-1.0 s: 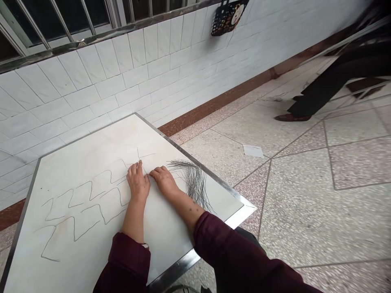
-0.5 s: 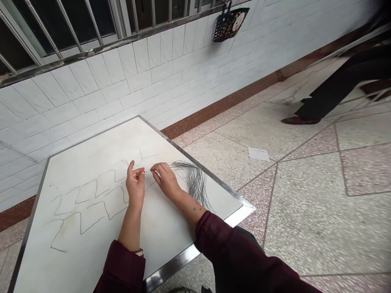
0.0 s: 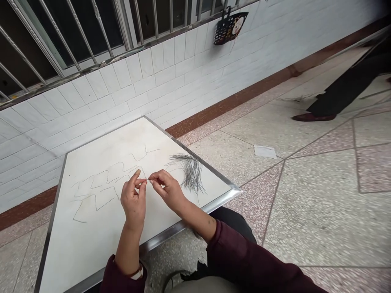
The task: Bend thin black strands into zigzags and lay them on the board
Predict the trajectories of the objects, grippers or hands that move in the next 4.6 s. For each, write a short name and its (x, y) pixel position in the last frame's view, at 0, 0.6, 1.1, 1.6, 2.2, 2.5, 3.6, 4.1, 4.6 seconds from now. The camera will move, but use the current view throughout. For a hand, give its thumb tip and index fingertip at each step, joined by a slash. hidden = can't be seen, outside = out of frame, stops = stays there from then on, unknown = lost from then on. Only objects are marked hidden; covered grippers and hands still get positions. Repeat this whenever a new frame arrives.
thin black strand: (141, 168) (130, 191) (127, 193) (126, 196) (123, 208) (105, 212) (115, 220) (115, 223) (117, 209)
left hand: (144, 182)/(138, 171) (144, 210)/(145, 192) (140, 216)/(138, 199) (136, 218)/(138, 204) (134, 234)/(120, 207) (130, 231)/(120, 209) (144, 232)/(134, 208) (146, 232)/(137, 210) (142, 222)/(134, 203)
right hand: (152, 181)/(150, 181) (152, 209)/(148, 210) (147, 213)/(145, 214) (145, 216)/(140, 216) (145, 230)/(136, 233) (145, 223)/(151, 206) (143, 233)/(142, 224) (143, 232)/(145, 229) (144, 221)/(146, 220)

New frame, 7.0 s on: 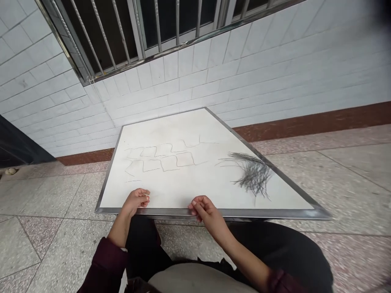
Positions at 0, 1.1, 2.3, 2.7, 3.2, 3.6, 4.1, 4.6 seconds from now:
thin black strand: (138, 181) (132, 190) (121, 181) stops
left hand: (152, 197)/(150, 194) (133, 189)/(130, 192) (122, 184)/(121, 176) stops
right hand: (192, 199)/(194, 203) (189, 201)/(191, 203) (128, 199)/(122, 189) (129, 202)/(126, 190) (128, 193)/(127, 190) (129, 189)/(127, 189) (125, 187)/(125, 190) (124, 185)/(125, 191)

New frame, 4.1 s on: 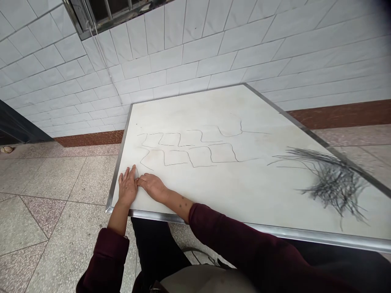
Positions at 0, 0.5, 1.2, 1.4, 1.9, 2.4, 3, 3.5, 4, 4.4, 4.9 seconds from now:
thin black strand: (137, 173) (137, 174) (138, 174) (138, 175) (137, 176) (137, 182) (136, 190) (138, 190) (138, 191) (141, 183) (139, 177)
left hand: (135, 178)/(135, 166) (135, 178)/(136, 165) (135, 177)/(134, 165) (135, 177)/(134, 165) (132, 180)/(133, 168) (138, 187)/(130, 180) (139, 189)/(131, 181) (141, 190)/(131, 179) (139, 190)/(131, 180) (143, 183)/(136, 177) (139, 182)/(135, 177)
right hand: (139, 182)/(139, 186) (138, 180)/(139, 186) (144, 181)/(141, 186) (145, 182)/(140, 183) (144, 182)/(142, 183) (144, 186)/(142, 188) (141, 192)/(142, 192) (144, 190)/(144, 192) (148, 187)/(148, 190) (154, 184)/(153, 187) (150, 190)/(150, 188)

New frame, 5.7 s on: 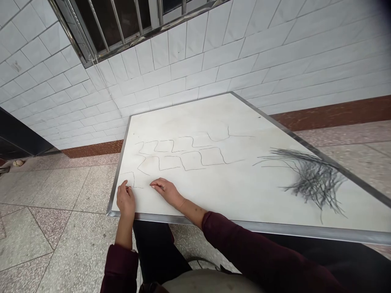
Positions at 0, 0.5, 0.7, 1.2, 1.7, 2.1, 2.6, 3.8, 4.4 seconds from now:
left hand: (129, 187)/(127, 180) (131, 192)/(128, 183) (133, 192)/(130, 181) (142, 195)/(143, 185) (140, 192)/(142, 185) (130, 193)/(128, 183) (139, 207)/(139, 197) (167, 210)/(167, 195) (168, 210)/(166, 195)
right hand: (153, 186)/(151, 186) (159, 195)/(156, 196) (159, 196)/(156, 197) (159, 197)/(156, 198) (159, 197)/(156, 198) (159, 197)/(157, 199) (180, 221)/(176, 222) (295, 255)/(278, 251) (312, 158)/(306, 159)

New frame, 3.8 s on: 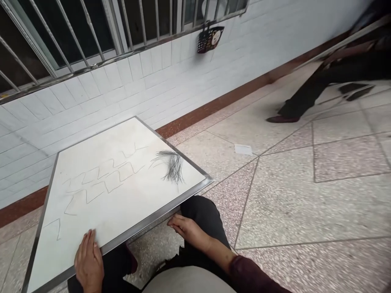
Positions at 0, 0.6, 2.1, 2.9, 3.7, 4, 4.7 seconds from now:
thin black strand: hidden hidden hidden (137, 168) (107, 232) (112, 242) (111, 252)
left hand: (95, 245)/(92, 230) (95, 245)/(92, 230) (96, 245)/(94, 231) (94, 247)/(94, 233) (95, 246)/(101, 224) (103, 252)/(111, 230) (101, 260)/(106, 235)
right hand: (170, 225)/(168, 228) (165, 158)/(165, 158) (156, 168)/(157, 164) (136, 167)/(136, 164) (114, 232)/(110, 230) (117, 239)/(114, 239) (122, 242)/(115, 242)

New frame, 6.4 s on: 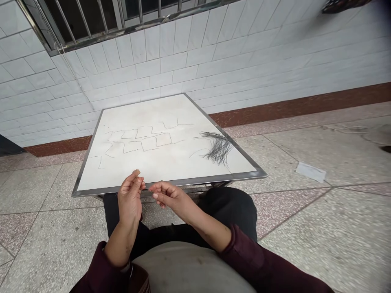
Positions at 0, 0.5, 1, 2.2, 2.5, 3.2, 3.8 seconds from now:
thin black strand: (146, 190) (145, 189) (147, 188) (154, 180) (146, 181) (153, 184) (154, 183)
left hand: (140, 177)/(138, 172) (142, 178)/(137, 170) (143, 178)/(140, 171) (158, 191)/(160, 188) (131, 180)/(132, 173) (155, 185)/(152, 173) (152, 180)/(146, 169)
right hand: (152, 194)/(150, 190) (153, 193)/(151, 190) (153, 194)/(153, 190) (159, 180)/(157, 180) (159, 182)/(156, 183) (158, 185)/(156, 187) (159, 183)/(157, 182)

